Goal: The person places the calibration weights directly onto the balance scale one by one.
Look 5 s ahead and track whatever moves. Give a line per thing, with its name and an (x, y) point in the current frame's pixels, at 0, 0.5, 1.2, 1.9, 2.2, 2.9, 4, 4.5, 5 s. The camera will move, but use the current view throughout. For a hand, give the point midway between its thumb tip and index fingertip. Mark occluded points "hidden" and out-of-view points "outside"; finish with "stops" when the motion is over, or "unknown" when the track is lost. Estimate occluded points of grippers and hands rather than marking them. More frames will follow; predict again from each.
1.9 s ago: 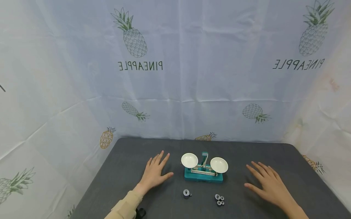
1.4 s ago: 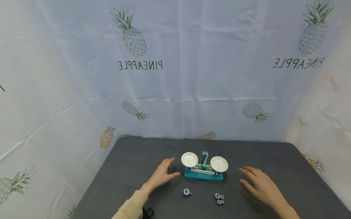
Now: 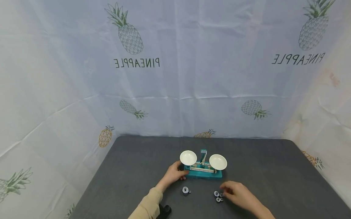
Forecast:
small silver calibration weight: (221, 195) (221, 195) (221, 195) (222, 193) (222, 190) (220, 175) (215, 161) stops
right hand: (222, 195) (221, 198) (222, 199) (222, 198) (223, 195) (220, 178) (216, 163) stops

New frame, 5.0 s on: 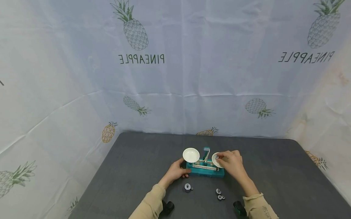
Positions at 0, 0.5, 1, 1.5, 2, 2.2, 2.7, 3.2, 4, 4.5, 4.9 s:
medium silver calibration weight: (218, 192) (218, 192) (218, 192) (218, 192) (218, 192) (218, 192) (218, 192) (219, 192) (220, 190) (222, 183) (224, 173)
right hand: (218, 160) (220, 160) (224, 166) (224, 182) (222, 191) (222, 193) (220, 194) (219, 196) (220, 195) (223, 187) (225, 177)

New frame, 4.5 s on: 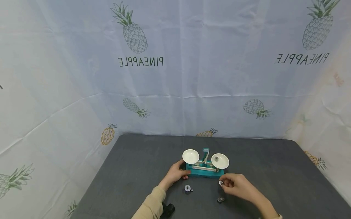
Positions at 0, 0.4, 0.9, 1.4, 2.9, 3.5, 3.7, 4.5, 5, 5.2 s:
medium silver calibration weight: (221, 183) (223, 173) (223, 161) (221, 158) stops
right hand: (222, 188) (224, 177) (225, 164) (223, 160) (227, 161) (229, 174) (227, 183) (223, 202) stops

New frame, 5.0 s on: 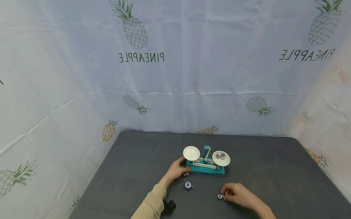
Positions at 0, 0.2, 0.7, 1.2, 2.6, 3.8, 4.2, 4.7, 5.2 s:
tiny silver calibration weight: (223, 195) (223, 195) (225, 191) (225, 180) (219, 160) stops
right hand: (223, 200) (223, 200) (225, 195) (225, 183) (219, 162) (219, 162) (221, 162) (222, 170) (221, 186)

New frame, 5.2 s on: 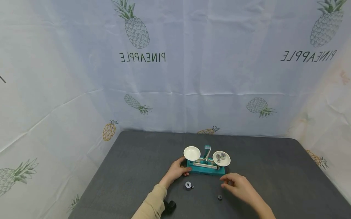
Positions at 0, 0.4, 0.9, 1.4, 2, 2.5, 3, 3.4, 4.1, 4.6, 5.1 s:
small silver calibration weight: (220, 198) (220, 198) (220, 197) (219, 197) (221, 189) (224, 170) (224, 159) stops
right hand: (221, 186) (220, 197) (220, 204) (220, 203) (222, 194) (224, 173) (224, 162) (224, 162) (225, 163) (226, 161) (228, 158)

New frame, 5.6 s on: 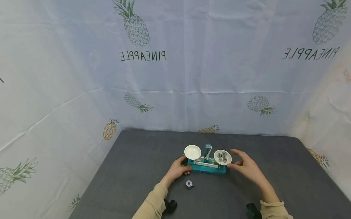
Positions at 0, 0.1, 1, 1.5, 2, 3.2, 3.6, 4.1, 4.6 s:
left hand: (192, 163) (192, 163) (192, 163) (191, 163) (192, 163) (189, 169) (192, 177) (190, 187) (190, 189)
right hand: (230, 159) (230, 161) (226, 165) stops

